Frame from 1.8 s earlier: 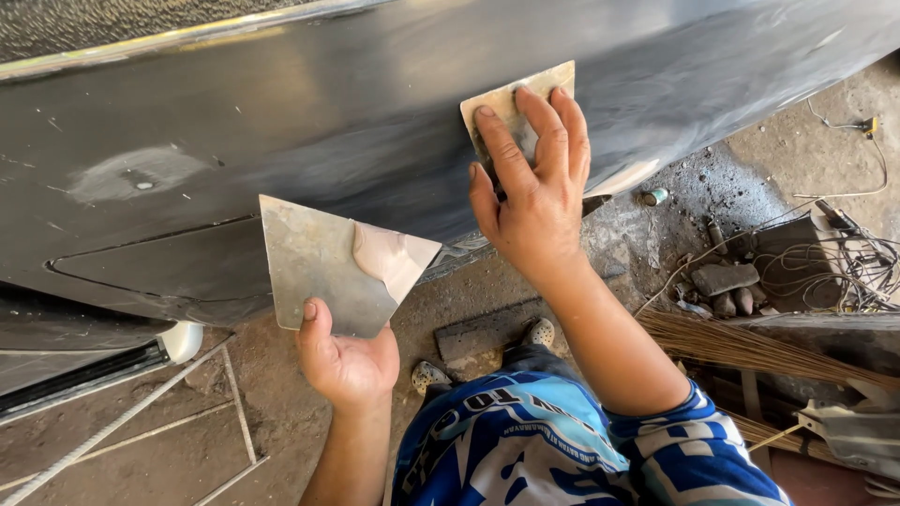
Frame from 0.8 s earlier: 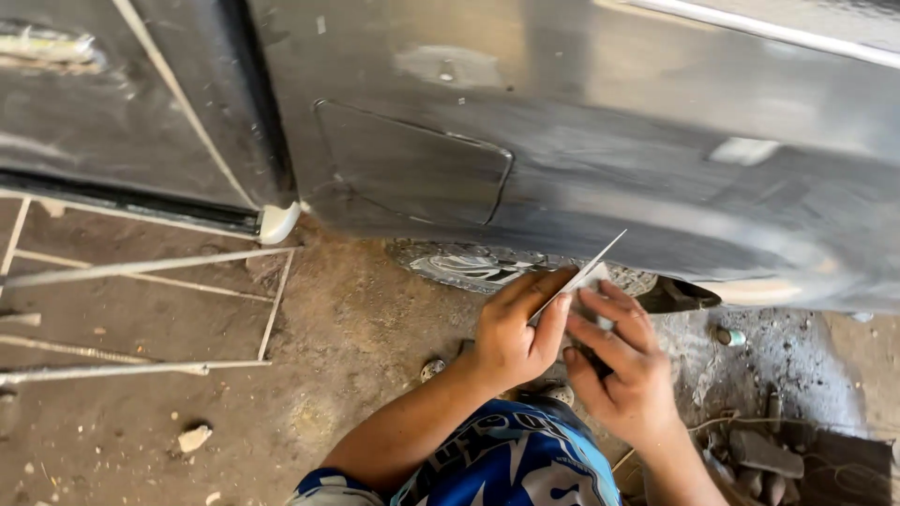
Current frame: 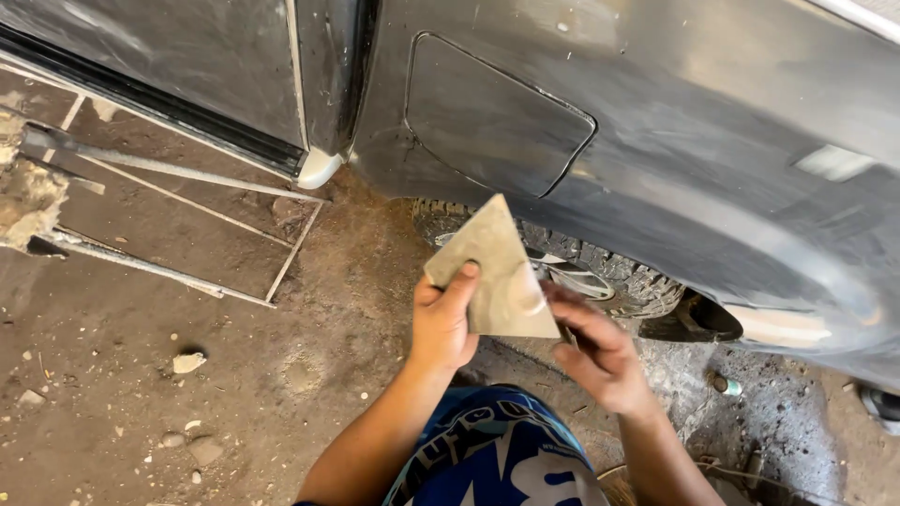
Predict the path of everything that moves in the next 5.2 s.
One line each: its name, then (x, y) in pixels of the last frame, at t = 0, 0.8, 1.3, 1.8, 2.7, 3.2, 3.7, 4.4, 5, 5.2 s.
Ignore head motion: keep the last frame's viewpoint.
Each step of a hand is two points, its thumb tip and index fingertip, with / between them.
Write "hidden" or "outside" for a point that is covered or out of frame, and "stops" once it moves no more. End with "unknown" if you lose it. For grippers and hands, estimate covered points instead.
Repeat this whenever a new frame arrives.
large metal putty plate with body filler: (495, 273) (546, 325) (541, 298) (511, 283) (507, 278) (482, 268) (471, 273) (324, 287) (296, 224) (297, 223)
small metal putty spreader: (562, 320) (526, 424) (480, 369) (449, 350) (448, 345) (427, 338) (421, 342) (330, 381) (336, 256) (310, 249)
left hand: (471, 269)/(471, 251) (503, 338)/(522, 327) (450, 201)/(445, 196) (494, 223)/(495, 163) (467, 142)/(437, 72) (442, 106)/(395, 30) (403, 315)/(383, 314) (297, 312)/(328, 291) (276, 229)/(293, 222) (282, 230)/(296, 236)
right hand: (558, 354)/(549, 313) (538, 473)/(524, 381) (472, 414)/(501, 331) (436, 393)/(474, 316) (437, 389)/(471, 311) (417, 380)/(448, 303) (415, 383)/(442, 306) (349, 421)/(319, 350) (316, 295)/(327, 259) (292, 283)/(296, 252)

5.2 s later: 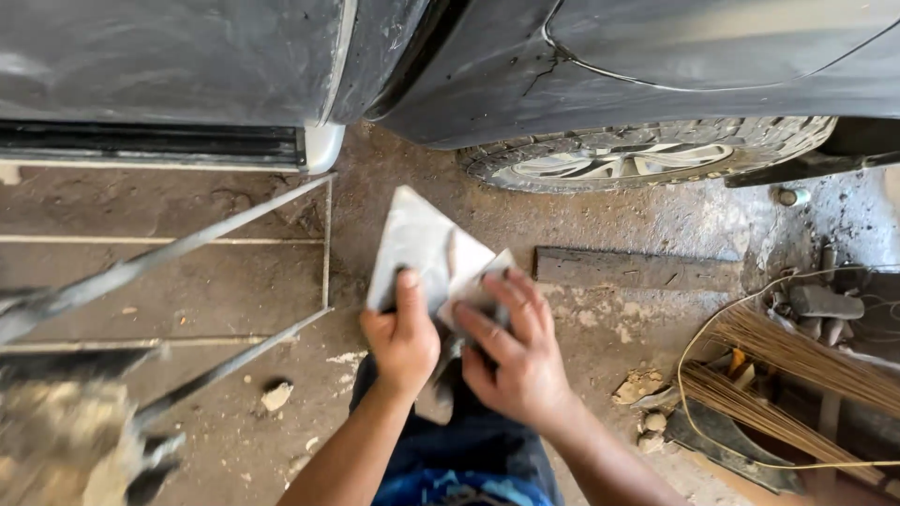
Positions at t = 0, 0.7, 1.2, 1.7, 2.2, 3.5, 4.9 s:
large metal putty plate with body filler: (422, 256) (387, 234) (449, 236) (481, 245) (479, 249) (400, 217) (416, 231)
small metal putty spreader: (481, 292) (464, 250) (452, 286) (484, 293) (482, 297) (429, 173) (422, 253)
left hand: (412, 275)/(425, 271) (364, 238)/(371, 228) (419, 223)/(405, 193) (462, 165)/(440, 138) (455, 164)/(434, 132) (385, 223)/(392, 214) (395, 229)/(405, 217)
right hand: (477, 346)/(472, 308) (491, 251)/(472, 235) (472, 301)/(456, 262) (492, 303)/(486, 267) (490, 306)/(484, 270) (428, 192)/(417, 179) (426, 267)/(412, 252)

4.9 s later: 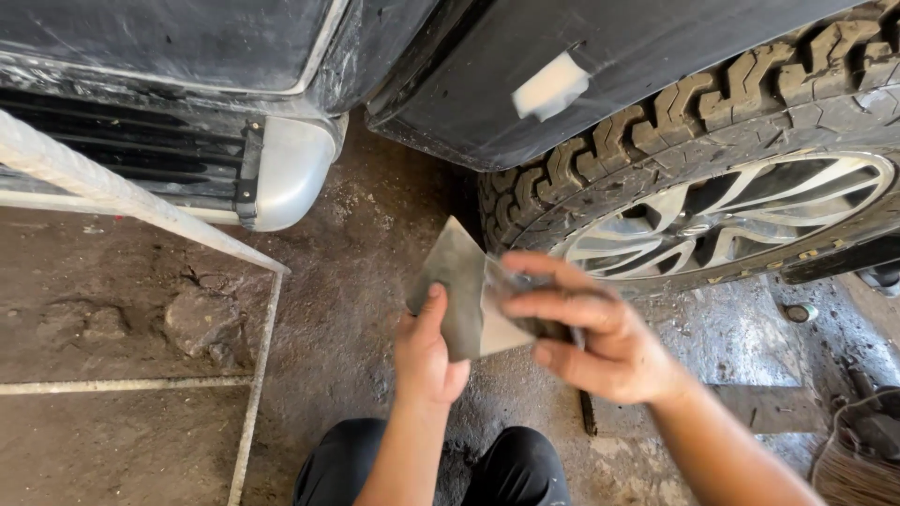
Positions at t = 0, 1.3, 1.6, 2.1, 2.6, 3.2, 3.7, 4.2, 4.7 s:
large metal putty plate with body filler: (464, 295) (478, 332) (552, 334) hidden hidden hidden hidden hidden hidden
small metal putty spreader: (532, 302) (549, 360) (590, 336) outside hidden hidden hidden hidden hidden
left hand: (426, 287)/(438, 271) (450, 317)/(451, 305) (542, 345)/(542, 333) unknown
right hand: (540, 340)/(508, 300) (557, 388)/(537, 348) (585, 375)/(581, 333) outside unknown

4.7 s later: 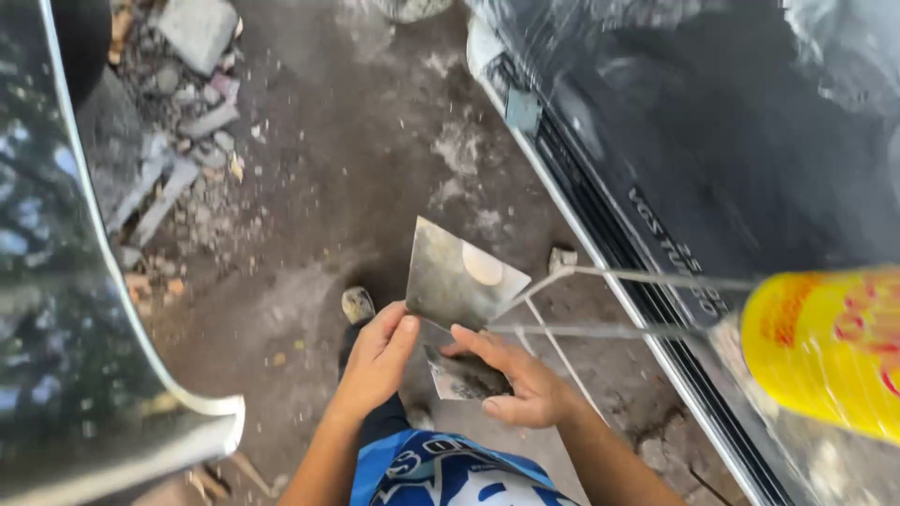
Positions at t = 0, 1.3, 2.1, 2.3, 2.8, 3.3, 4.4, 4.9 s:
large metal putty plate with body filler: (458, 277) outside outside outside outside outside outside outside
small metal putty spreader: (465, 374) outside outside outside outside outside outside outside
left hand: (411, 316)/(426, 307) outside outside outside outside outside outside outside
right hand: (491, 406)/(458, 326) outside outside outside outside outside outside outside

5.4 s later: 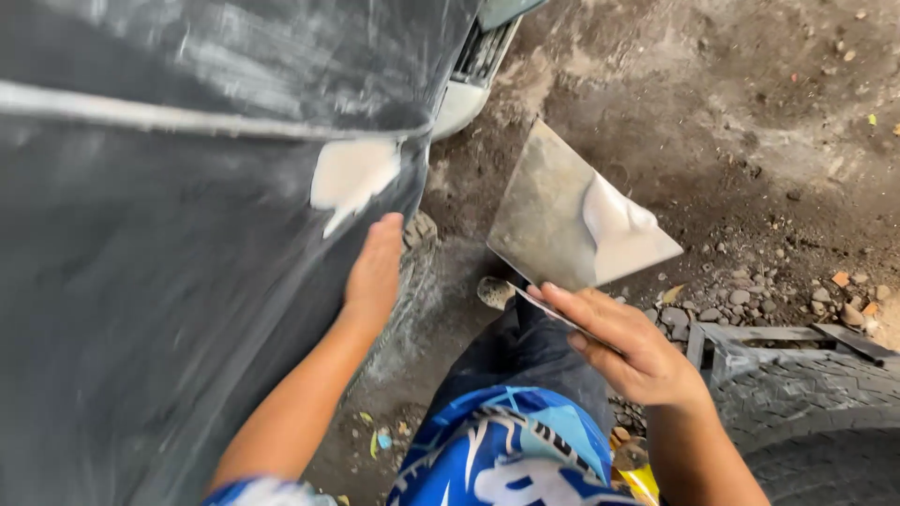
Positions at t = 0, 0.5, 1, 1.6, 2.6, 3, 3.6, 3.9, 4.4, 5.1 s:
large metal putty plate with body filler: (574, 215) (522, 305) (280, 371) (236, 478) (126, 494) outside (90, 499) (88, 493) outside (310, 384)
small metal putty spreader: (555, 315) (513, 395) (497, 461) (322, 467) (338, 432) (375, 192) (323, 207) (313, 242) (319, 268) (332, 474)
left hand: (394, 268)/(393, 226) (473, 365)/(496, 320) (247, 422)/(271, 353) (231, 503)/(230, 462) outside/(116, 493) outside (158, 476)/outside (154, 459)/outside outside (294, 409)/(294, 376)
right hand: (577, 345)/(555, 288) (550, 429)/(518, 374) (505, 487)/(463, 439) outside (381, 445)/(324, 436) (375, 211)/(357, 171) (337, 236)/(316, 190) (326, 263)/(301, 230) (332, 290)/(301, 273) outside/(338, 480)

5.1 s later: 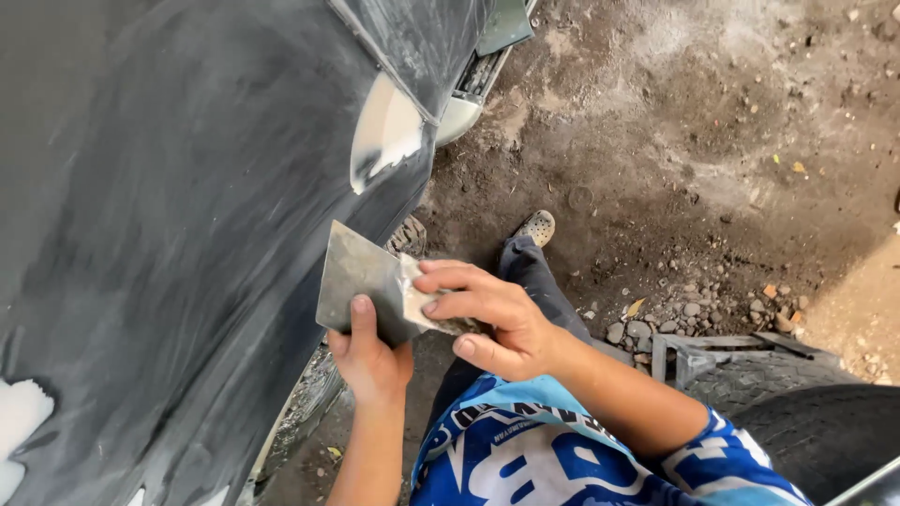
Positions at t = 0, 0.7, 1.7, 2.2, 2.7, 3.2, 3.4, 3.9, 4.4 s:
large metal putty plate with body filler: (366, 285) (297, 360) (365, 263) (260, 326) (290, 312) (310, 307) (307, 313) (371, 257) (340, 263)
small metal putty spreader: (429, 298) (371, 174) (469, 253) (401, 190) (392, 190) (382, 175) (382, 184) (450, 251) (427, 252)
left hand: (354, 303)/(347, 282) (276, 396)/(270, 340) (358, 288)/(358, 269) (266, 342)/(223, 329) (289, 324)/(262, 304) (307, 317)/(292, 297) (303, 322)/(290, 302) (349, 272)/(345, 258) (345, 271)/(325, 254)
right hand: (463, 342)/(432, 308) (374, 203)/(361, 168) (471, 312)/(454, 270) (403, 221)/(397, 189) (394, 223)/(383, 191) (375, 212)/(373, 174) (379, 221)/(372, 185) (468, 280)/(443, 258) (441, 290)/(420, 263)

